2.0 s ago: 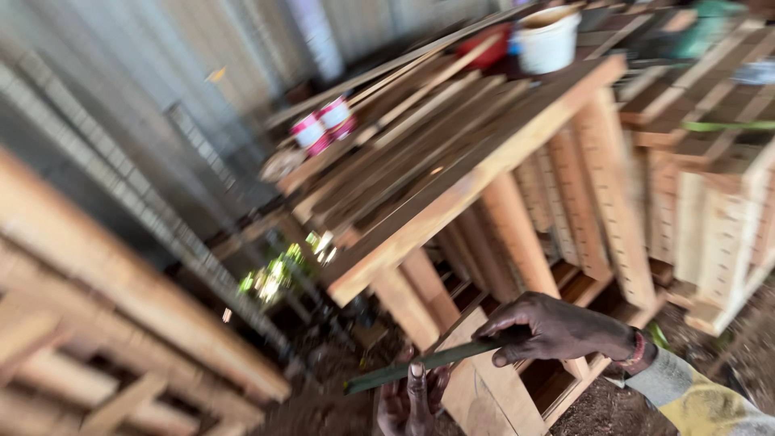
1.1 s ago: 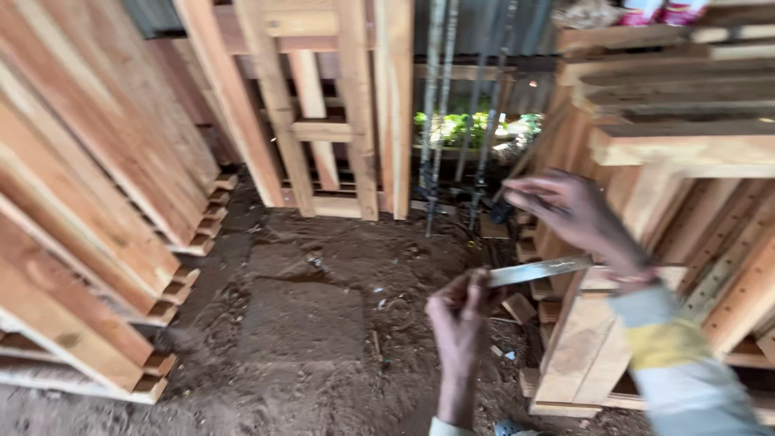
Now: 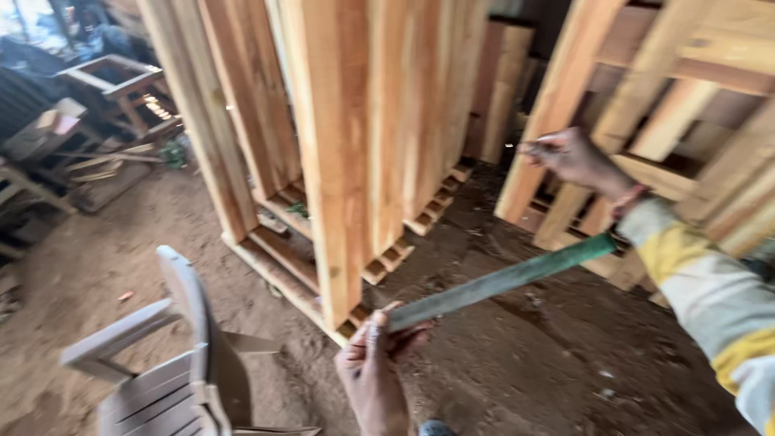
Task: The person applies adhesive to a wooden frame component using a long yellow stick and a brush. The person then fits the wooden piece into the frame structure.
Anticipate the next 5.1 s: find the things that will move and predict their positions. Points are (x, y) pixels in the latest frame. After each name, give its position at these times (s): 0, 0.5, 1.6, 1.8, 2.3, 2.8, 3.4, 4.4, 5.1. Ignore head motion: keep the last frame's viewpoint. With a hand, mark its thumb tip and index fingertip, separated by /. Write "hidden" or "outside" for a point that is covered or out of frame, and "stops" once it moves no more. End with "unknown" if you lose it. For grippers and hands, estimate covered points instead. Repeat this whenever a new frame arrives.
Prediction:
yellow and black hacksaw blade: (499, 282) (353, 228) (124, 183) (149, 150) (42, 120) outside (18, 93) outside outside
left hand: (376, 315)/(398, 305) (276, 251)/(294, 245) (62, 139)/(92, 133) (31, 144)/(61, 134) (57, 121)/(78, 118) outside/(6, 93) outside outside outside
right hand: (526, 146)/(524, 151) (408, 205)/(400, 198) (153, 146)/(170, 148) (171, 112)/(186, 115) (67, 93)/(90, 105) (12, 113)/(43, 112) (29, 84)/(53, 91) outside outside

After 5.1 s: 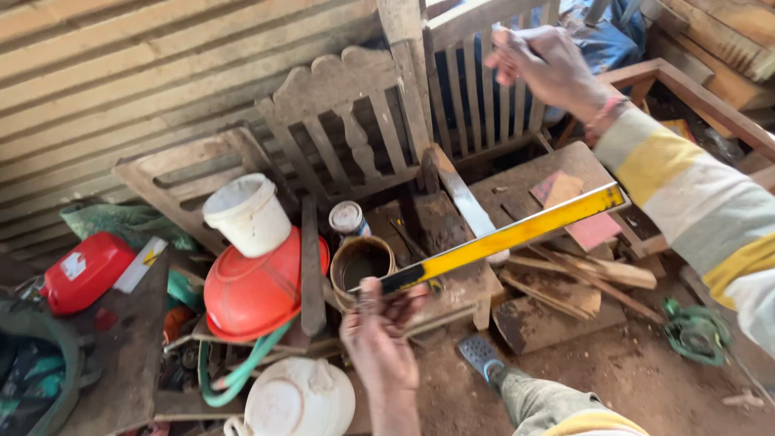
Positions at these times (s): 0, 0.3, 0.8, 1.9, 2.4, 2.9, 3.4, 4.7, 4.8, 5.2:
yellow and black hacksaw blade: (494, 243) (435, 177) (421, 147) (420, 120) (444, 116) (469, 112) (494, 108) (495, 117) (495, 113) (507, 127)
left hand: (367, 283)/(388, 283) (330, 190)/(352, 195) (325, 147)/(346, 148) (430, 145)/(439, 155) (505, 125)/(510, 136) (522, 72)/(535, 84) (528, 55)/(540, 67) (436, 69)/(451, 87) (436, 79)/(446, 93) (450, 109)/(459, 118)
right hand: (502, 36)/(493, 70) (489, 64)/(466, 118) (446, 137)/(439, 168) (439, 155)/(432, 152) (450, 210)/(455, 215) (520, 215)/(529, 231) (523, 155)/(521, 135) (529, 145)/(533, 112) (528, 139)/(533, 101) (532, 72)/(542, 35)

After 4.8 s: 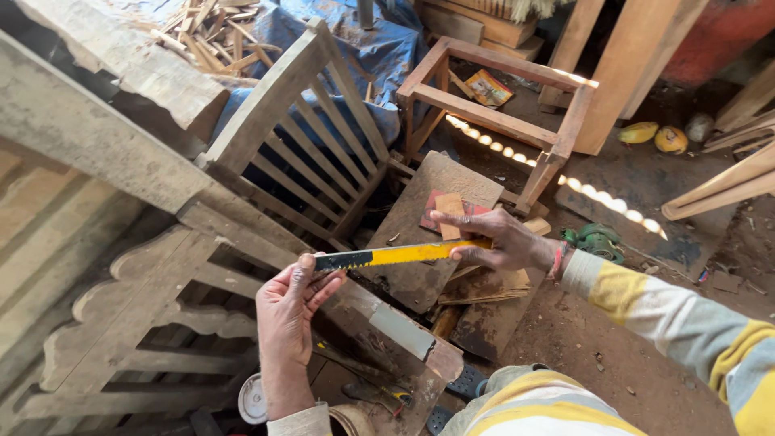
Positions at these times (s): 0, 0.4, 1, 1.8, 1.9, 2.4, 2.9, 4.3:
yellow and black hacksaw blade: (402, 254) (425, 261) (540, 270) (478, 222) (486, 233) (365, 295) (309, 330) outside
left hand: (302, 258)/(324, 258) (345, 281)/(362, 279) (390, 321)/(407, 319) (336, 307)/(352, 302) (349, 300)/(365, 299) (266, 372)/(286, 365) (185, 421)/(206, 407) (158, 348)/(195, 291)
right hand: (457, 261)/(436, 217) (422, 201)/(403, 149) (245, 122)/(191, 98) (300, 123)/(264, 131) (283, 125)/(246, 136) (318, 76)/(277, 89) (354, 190)/(344, 232) outside

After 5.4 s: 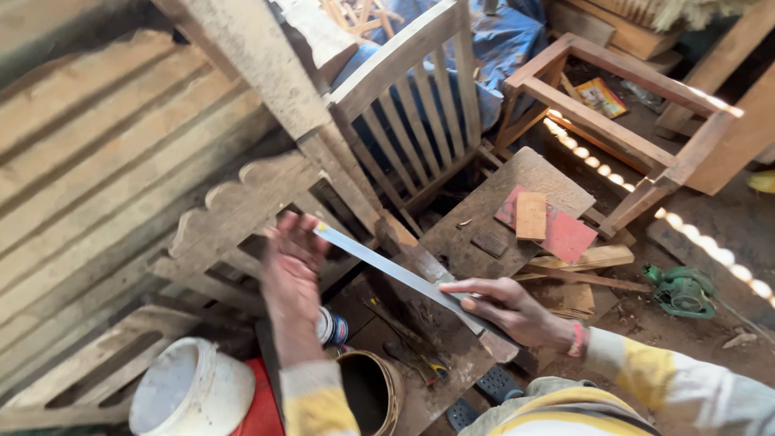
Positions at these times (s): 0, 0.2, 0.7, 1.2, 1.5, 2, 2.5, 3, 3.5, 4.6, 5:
yellow and black hacksaw blade: (400, 275) (407, 274) (401, 281) (396, 270) (396, 257) (401, 230) (377, 234) (365, 261) (410, 277) (356, 59) outside
left hand: (263, 232)/(286, 220) (313, 244)/(318, 233) (313, 246)/(311, 249) (369, 261)/(361, 256) (396, 267)/(383, 258) (456, 285)/(422, 253) (335, 266)/(335, 229) (367, 270)/(365, 262) (409, 285)/(410, 273) (379, 63)/(375, 68) outside/(340, 2)
right hand: (465, 307)/(445, 290) (455, 289)/(427, 284) (453, 296)/(429, 287) (448, 289)/(425, 279) (448, 279)/(425, 268) (443, 255)/(422, 241) (467, 275)/(439, 251) (445, 291)/(424, 258) (418, 273)/(406, 256) (395, 113)/(398, 70) (363, 40)/(360, 22)

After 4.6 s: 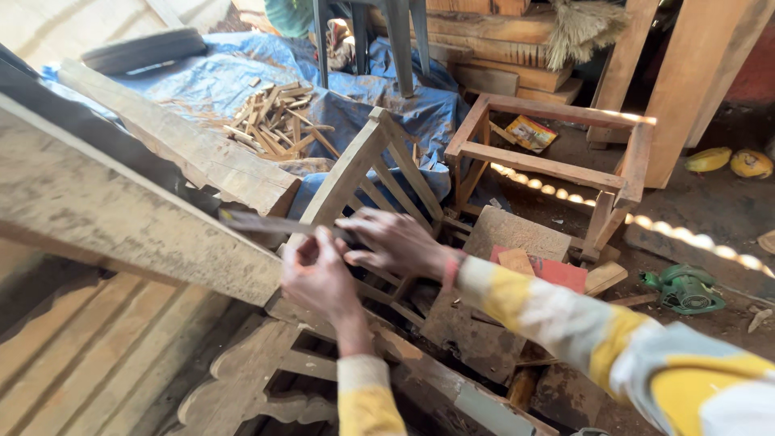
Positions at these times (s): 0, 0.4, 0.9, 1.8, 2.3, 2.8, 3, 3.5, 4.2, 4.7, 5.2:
yellow and black hacksaw blade: (297, 230) (244, 175) (234, 182) hidden hidden hidden hidden hidden hidden hidden hidden
worn yellow and black hacksaw blade: outside outside outside outside outside outside outside outside outside (436, 412) outside
left hand: (320, 229)/(318, 233) (270, 167)/(267, 175) (251, 177)/(249, 184) (284, 219)/(275, 220) outside outside outside outside outside outside outside
right hand: (352, 262)/(342, 221) (299, 193)/(292, 178) (278, 193)/(265, 181) (294, 197)/(276, 186) (377, 402)/(375, 406) outside outside outside outside/(428, 423) (421, 431)/(424, 428) outside

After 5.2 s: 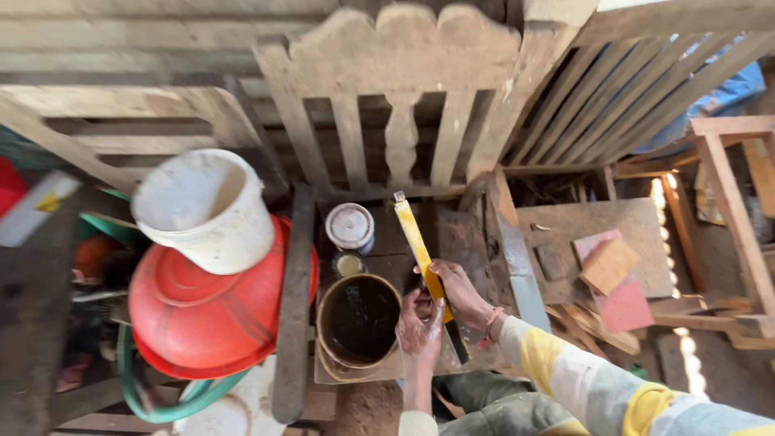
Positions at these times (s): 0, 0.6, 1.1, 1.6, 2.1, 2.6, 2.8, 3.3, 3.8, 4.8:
worn yellow and black hacksaw blade: (430, 276) (335, 279) (335, 273) (387, 271) (401, 292) (382, 314) (377, 324) (415, 336) (529, 383) (641, 373)
yellow and dark hacksaw blade: hidden (328, 278) (333, 271) (290, 285) (297, 295) (292, 306) stops
left hand: (441, 303)/(420, 291) (345, 324)/(321, 315) (337, 323)/(325, 317) (282, 331)/(278, 319) (292, 338)/(283, 329) (296, 327)/(292, 312) (331, 295)/(334, 279) (368, 296)/(355, 291) (453, 306)/(455, 307) (579, 350)/(539, 296)
right hand: (432, 266)/(419, 273) (340, 283)/(334, 286) (340, 278)/(337, 284) (383, 265)/(379, 269) (400, 282)/(390, 283) (381, 295)/(367, 306) (376, 302)/(362, 319) (419, 339)/(404, 339) (525, 364)/(492, 366) (633, 415)/(626, 389)

